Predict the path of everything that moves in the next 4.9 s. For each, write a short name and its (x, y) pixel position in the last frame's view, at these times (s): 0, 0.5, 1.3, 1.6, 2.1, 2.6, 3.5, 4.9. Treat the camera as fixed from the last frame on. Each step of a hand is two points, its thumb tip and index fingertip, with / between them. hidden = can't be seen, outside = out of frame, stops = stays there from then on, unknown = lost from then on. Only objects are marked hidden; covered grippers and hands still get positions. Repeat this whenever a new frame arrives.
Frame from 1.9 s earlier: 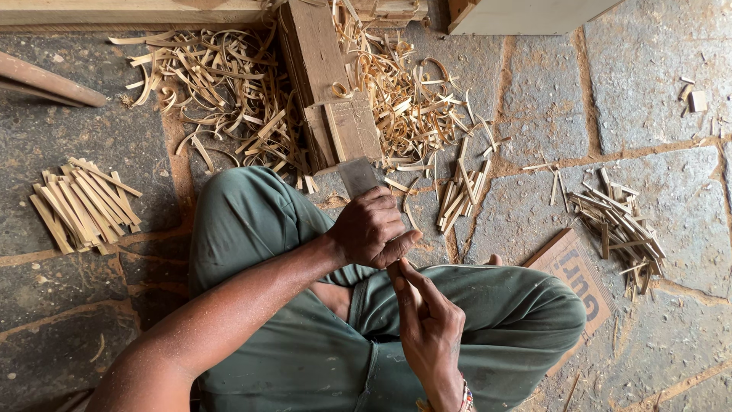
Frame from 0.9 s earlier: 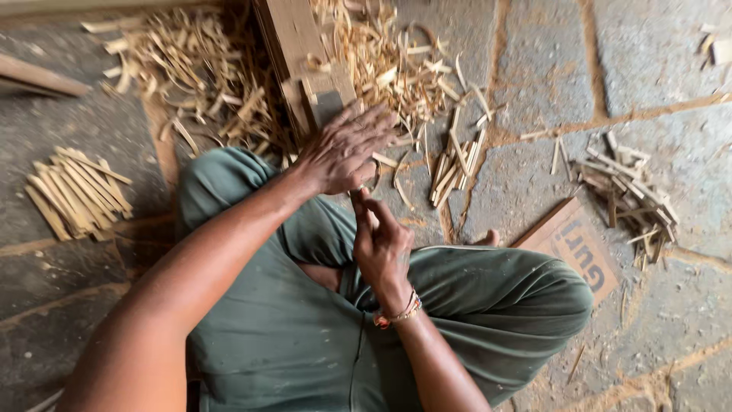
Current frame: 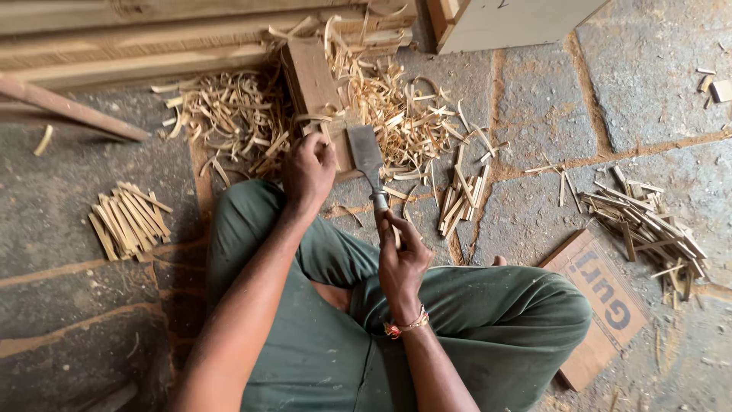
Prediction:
wide flat chisel with wooden handle: (376, 189) (372, 186) (371, 186) (371, 187) (374, 188) (374, 234) (374, 240) (360, 193)
thin flat wooden strip: (316, 118) (322, 135) (324, 132) (317, 133) (325, 145) (323, 139) stops
left hand: (330, 143)/(325, 147) (327, 151)/(317, 153) (323, 145)/(320, 148) (318, 145)/(314, 146) (319, 122)/(315, 131) (407, 248)/(382, 241) (408, 243)/(379, 245) (382, 187)/(402, 155)
right hand: (386, 224)/(387, 214) (380, 220)/(380, 215) (379, 219)/(378, 213) (378, 220)/(377, 214) (377, 221)/(381, 212) (388, 283)/(392, 268) (386, 288)/(389, 273) (369, 225)/(368, 226)

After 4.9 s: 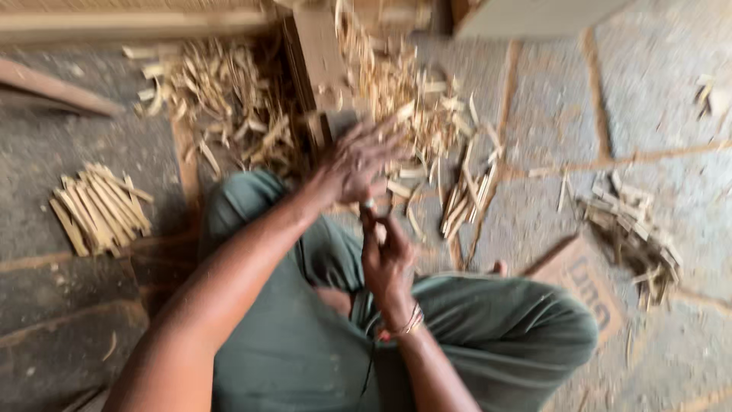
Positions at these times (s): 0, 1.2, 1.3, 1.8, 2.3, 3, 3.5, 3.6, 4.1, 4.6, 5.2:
wide flat chisel with wooden handle: (361, 185) (363, 189) (363, 185) (366, 217) (383, 180) (382, 185) (389, 190) (390, 215) (374, 248) stops
left hand: (383, 179)/(406, 147) (398, 184)/(403, 159) (405, 182)/(407, 153) (406, 219)/(407, 189) (377, 156)/(373, 145) (331, 139)/(325, 152) (345, 130)/(337, 137) (402, 210)/(395, 194) (414, 257)/(376, 247) (414, 253)/(376, 245) (412, 250)/(393, 240)
right hand: (371, 222)/(369, 223) (375, 227)/(372, 229) (379, 225)/(377, 223) (382, 261)/(379, 257) (398, 226)/(397, 217) (389, 228)/(390, 224) (397, 236)/(401, 225) (402, 269)/(404, 257) (385, 298)/(391, 281) (385, 297)/(389, 279) (389, 299)/(391, 297)

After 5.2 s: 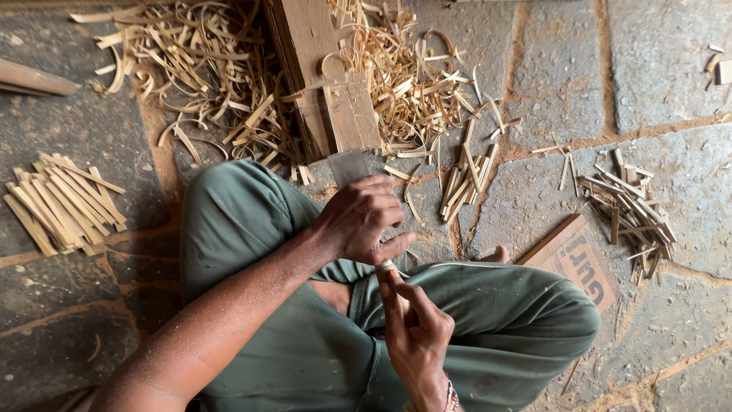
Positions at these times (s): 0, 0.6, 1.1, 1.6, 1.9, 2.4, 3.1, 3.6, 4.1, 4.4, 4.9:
wide flat chisel with wooden handle: (377, 235) (360, 183) (357, 164) (357, 166) (355, 164) (388, 187) (381, 227) (368, 173) (397, 189) (386, 224) (378, 210)
left hand: (411, 237)/(391, 226) (397, 183)/(392, 163) (341, 97)/(319, 67) (271, 35)/(245, 38) (274, 47)/(273, 55) (388, 159)/(377, 150) (414, 238)/(404, 211) (404, 178)/(413, 144) (426, 216)/(419, 180) (427, 238)/(410, 213) (419, 224)/(424, 175)
right hand: (388, 288)/(390, 286) (376, 231)/(376, 234) (371, 208)/(372, 207) (367, 207)/(367, 204) (367, 206)/(366, 202) (405, 237)/(409, 223) (393, 280)/(392, 277) (378, 220)/(379, 224) (414, 247)/(418, 233) (404, 277)/(406, 263) (395, 263)/(393, 269)

